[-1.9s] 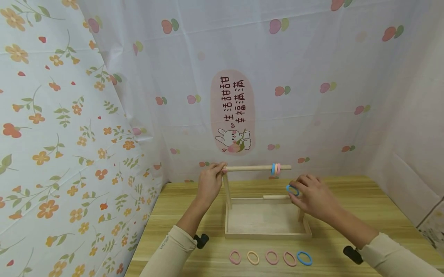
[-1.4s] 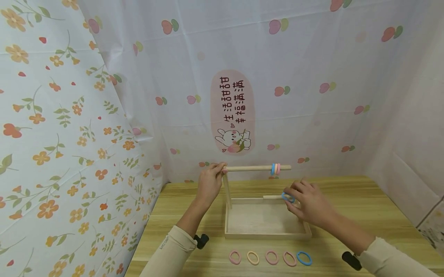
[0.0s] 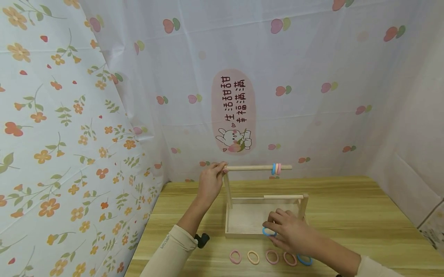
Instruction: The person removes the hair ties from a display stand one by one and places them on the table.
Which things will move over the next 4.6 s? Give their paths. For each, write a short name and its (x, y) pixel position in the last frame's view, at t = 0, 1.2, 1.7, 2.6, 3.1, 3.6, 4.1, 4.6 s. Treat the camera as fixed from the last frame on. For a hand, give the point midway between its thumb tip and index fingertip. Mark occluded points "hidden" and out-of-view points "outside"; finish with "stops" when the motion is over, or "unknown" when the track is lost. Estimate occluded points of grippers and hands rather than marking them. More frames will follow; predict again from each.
blue hair tie: (269, 232) (250, 260) (242, 273) hidden hidden hidden hidden hidden
right hand: (268, 235) (251, 265) outside outside outside outside outside outside

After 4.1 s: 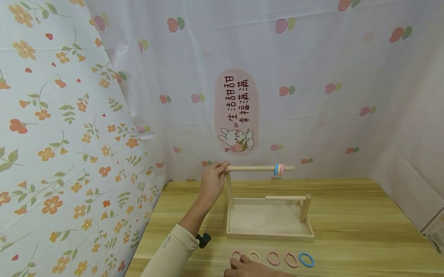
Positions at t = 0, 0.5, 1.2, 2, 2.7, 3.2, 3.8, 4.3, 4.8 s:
right hand: outside outside (252, 241) (269, 210) (279, 196) (291, 188) (300, 175) (288, 173) (282, 171)

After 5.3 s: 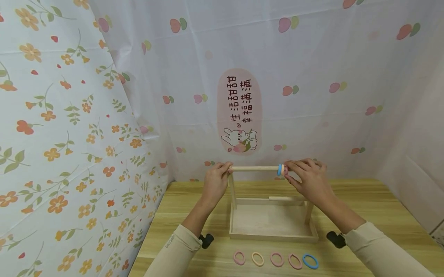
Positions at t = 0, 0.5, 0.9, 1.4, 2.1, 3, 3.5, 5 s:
pink hair tie: (286, 169) (291, 169) (297, 169) (299, 173) (294, 183) (280, 201) (275, 214) (261, 251)
right hand: (288, 172) (294, 170) (300, 171) (301, 176) (295, 185) (280, 203) (275, 216) (261, 253)

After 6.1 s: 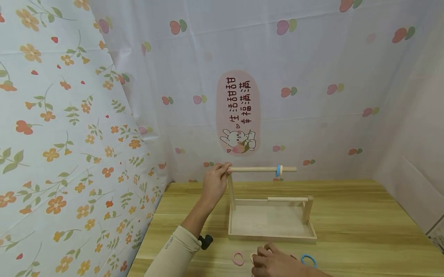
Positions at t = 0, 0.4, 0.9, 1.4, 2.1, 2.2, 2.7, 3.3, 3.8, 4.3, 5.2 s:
right hand: outside outside outside outside (255, 266) (256, 260) (267, 228) (277, 207) (284, 195) (285, 187) (282, 175)

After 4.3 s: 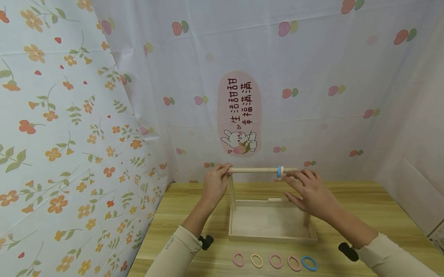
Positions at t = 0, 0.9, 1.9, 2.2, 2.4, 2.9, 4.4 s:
pale yellow hair tie: (282, 171) (282, 171) (283, 171) (284, 171) (286, 171) (293, 170) (298, 177)
right hand: (286, 188) (283, 176) (284, 173) (285, 172) (287, 172) (295, 171) (300, 179)

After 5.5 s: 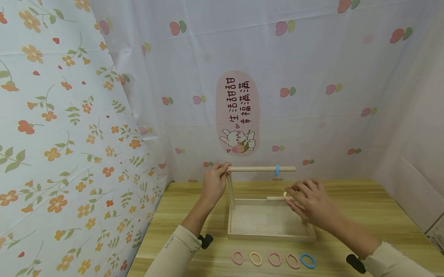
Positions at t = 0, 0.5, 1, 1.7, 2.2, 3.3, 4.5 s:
pale yellow hair tie: (286, 195) (281, 208) (277, 220) (272, 240) (271, 253) (268, 274) hidden
right hand: (288, 197) (282, 210) (277, 223) (273, 244) (272, 258) outside outside

